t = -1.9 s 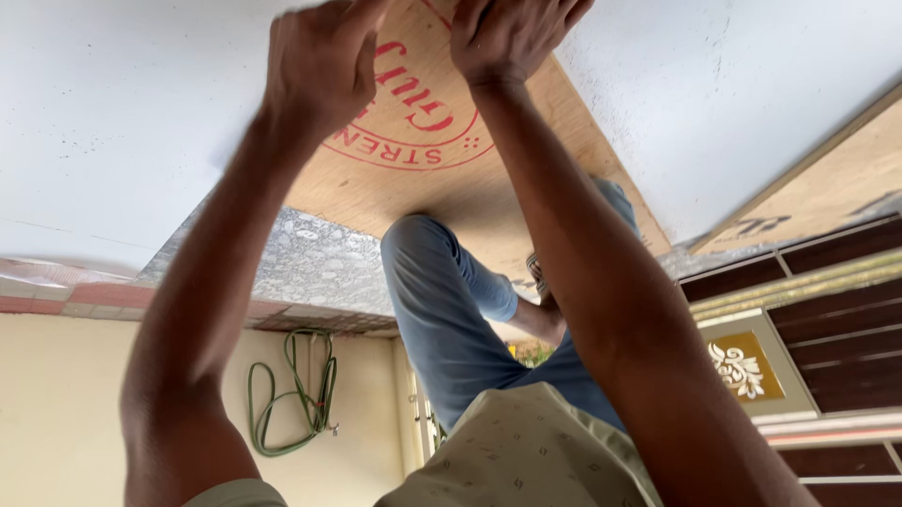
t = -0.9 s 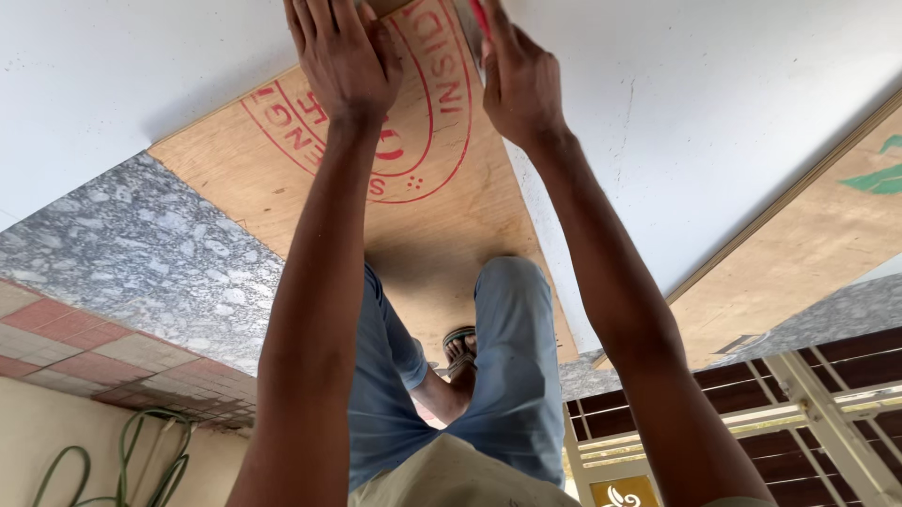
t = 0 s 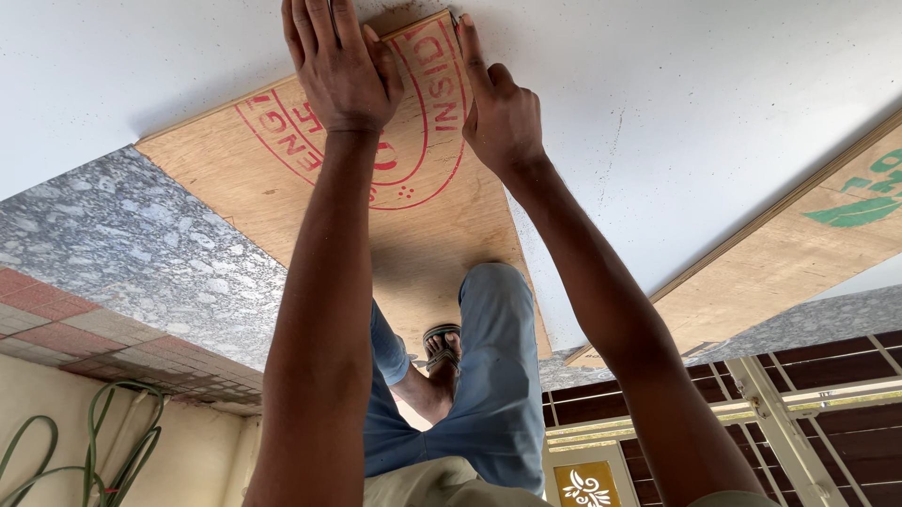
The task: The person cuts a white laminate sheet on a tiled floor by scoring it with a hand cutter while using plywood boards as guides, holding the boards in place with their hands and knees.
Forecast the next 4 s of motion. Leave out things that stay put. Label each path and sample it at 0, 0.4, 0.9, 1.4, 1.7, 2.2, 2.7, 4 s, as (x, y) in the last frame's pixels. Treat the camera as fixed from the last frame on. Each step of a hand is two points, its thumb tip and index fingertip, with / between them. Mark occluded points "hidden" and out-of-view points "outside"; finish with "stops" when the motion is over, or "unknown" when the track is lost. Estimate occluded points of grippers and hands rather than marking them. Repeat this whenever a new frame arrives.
red hand cutter: (457, 25) (463, 32) (566, 2) outside outside outside outside (215, 90)
left hand: (363, 30)/outside (366, 28)/outside (388, 35)/outside (421, 14)/outside (252, 107)/(186, 65) (145, 97)/(69, 52) (162, 148)/(120, 149) (219, 127)/(171, 132)
right hand: (488, 92)/(474, 22) (487, 103)/(477, 23) (545, 20)/outside outside outside outside outside (258, 70)/(186, 91)

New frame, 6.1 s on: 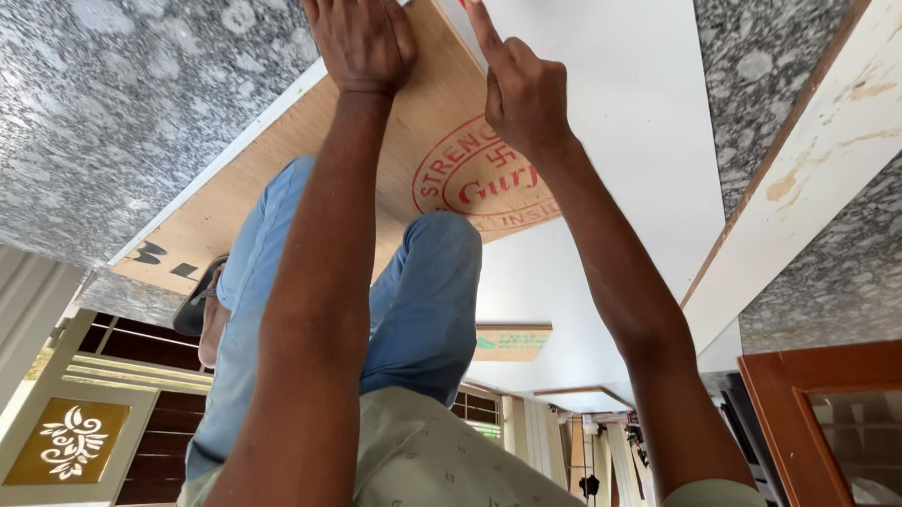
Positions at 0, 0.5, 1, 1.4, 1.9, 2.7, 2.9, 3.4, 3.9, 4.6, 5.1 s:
red hand cutter: (465, 6) (445, 8) (464, 44) (489, 77) outside (464, 45) (477, 67) (559, 139) (513, 80) (476, 78) (453, 77)
right hand: (501, 66)/(481, 4) (486, 56)/(452, 1) (501, 106)/(476, 39) (517, 123)/(494, 67) (482, 51)/outside (501, 91)/(470, 29) (512, 119)/(491, 61) (533, 150)/(544, 131) (504, 174)/(547, 165) (567, 192)/(576, 222) (555, 190)/(568, 223)

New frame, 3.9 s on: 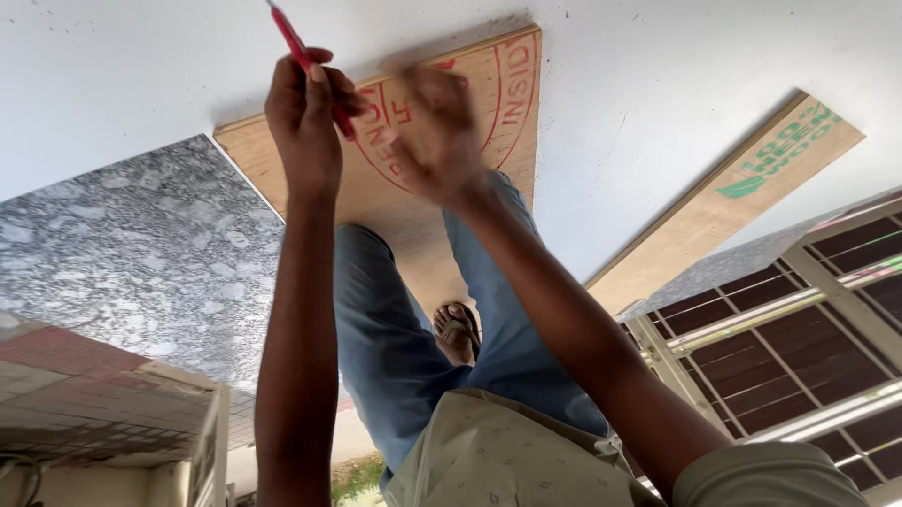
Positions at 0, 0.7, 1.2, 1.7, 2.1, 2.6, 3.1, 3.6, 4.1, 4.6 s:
red hand cutter: (307, 66) (314, 92) (317, 107) (286, 121) (261, 133) (229, 147) (265, 257) (290, 326) (280, 299) (321, 273)
left hand: (317, 65)/(338, 56) (377, 101)/(430, 60) (302, 135)/(358, 84) (388, 110)/(439, 61) (373, 115)/(420, 61) (243, 164)/(226, 128) (274, 264)/(264, 259) (293, 324)/(286, 322) (277, 294)/(282, 295) unknown
right hand: (404, 114)/(415, 59) (536, 3)/outside (528, 18)/(600, 9) (533, 13)/(595, 3) (543, 6)/outside outside outside (639, 154)/(669, 124) (604, 178)/(610, 181) (525, 228)/(526, 224)

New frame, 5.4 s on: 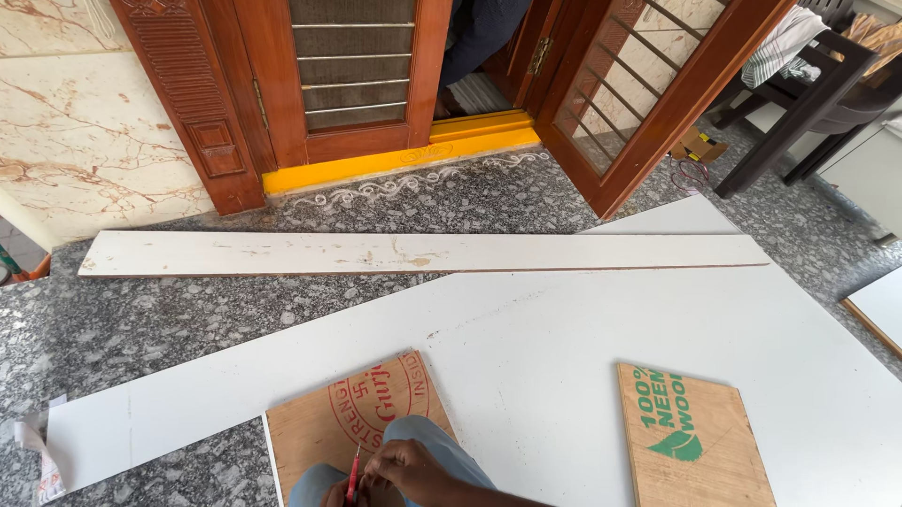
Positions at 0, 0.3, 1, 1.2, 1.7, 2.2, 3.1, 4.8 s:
red hand cutter: (352, 479) (357, 477) (373, 471) (372, 479) (360, 435) (403, 386) (281, 410) hidden
left hand: (341, 471)/(343, 474) (348, 479)/(349, 480) (374, 484)/(377, 484) (375, 487)/(374, 487) (377, 449)/(369, 441) (313, 436)/(302, 431) (282, 445)/(252, 446) (274, 435)/(245, 439)
right hand: (374, 462)/(369, 476) (377, 471)/(377, 485) (384, 463)/(389, 480) (394, 465)/(403, 478) (364, 444)/(370, 453) (394, 368)/(391, 389) (305, 402)/(266, 406) (317, 407)/(304, 415)

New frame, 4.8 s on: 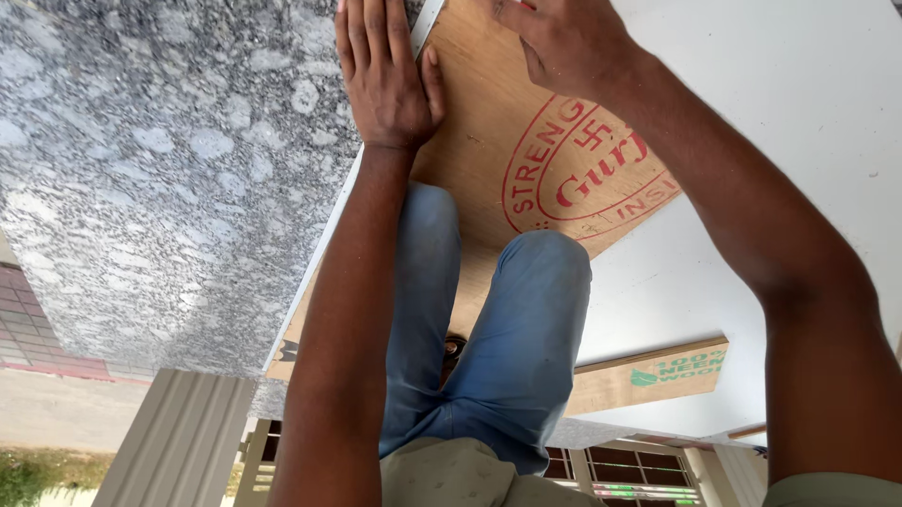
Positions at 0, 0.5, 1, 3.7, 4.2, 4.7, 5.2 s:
red hand cutter: hidden hidden hidden hidden hidden (451, 180) (437, 240)
left hand: (435, 26)/outside (430, 42)/outside (428, 46)/outside unknown

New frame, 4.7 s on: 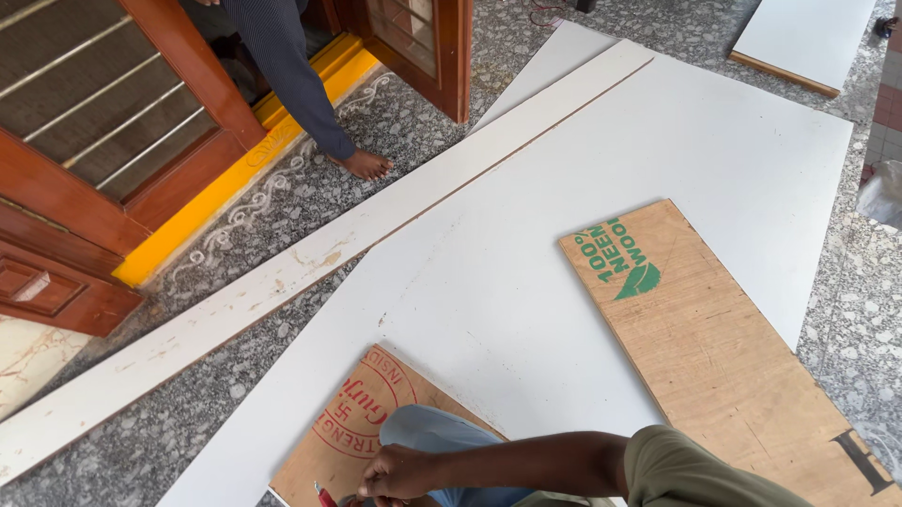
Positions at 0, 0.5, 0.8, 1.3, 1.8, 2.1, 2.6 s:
red hand cutter: (326, 497) outside outside (353, 488) (357, 467) (326, 435) hidden
left hand: (351, 479)/(349, 479) (360, 495)/(359, 493) outside (374, 496)/(359, 498) (365, 471)/(364, 463) (331, 447)/(319, 424) (370, 414)/(379, 380)
right hand: (362, 489)/(375, 503) (372, 496)/outside outside (389, 476)/(384, 475) (402, 369)/(416, 365) (372, 349)/(399, 329) (400, 374)/(421, 351)

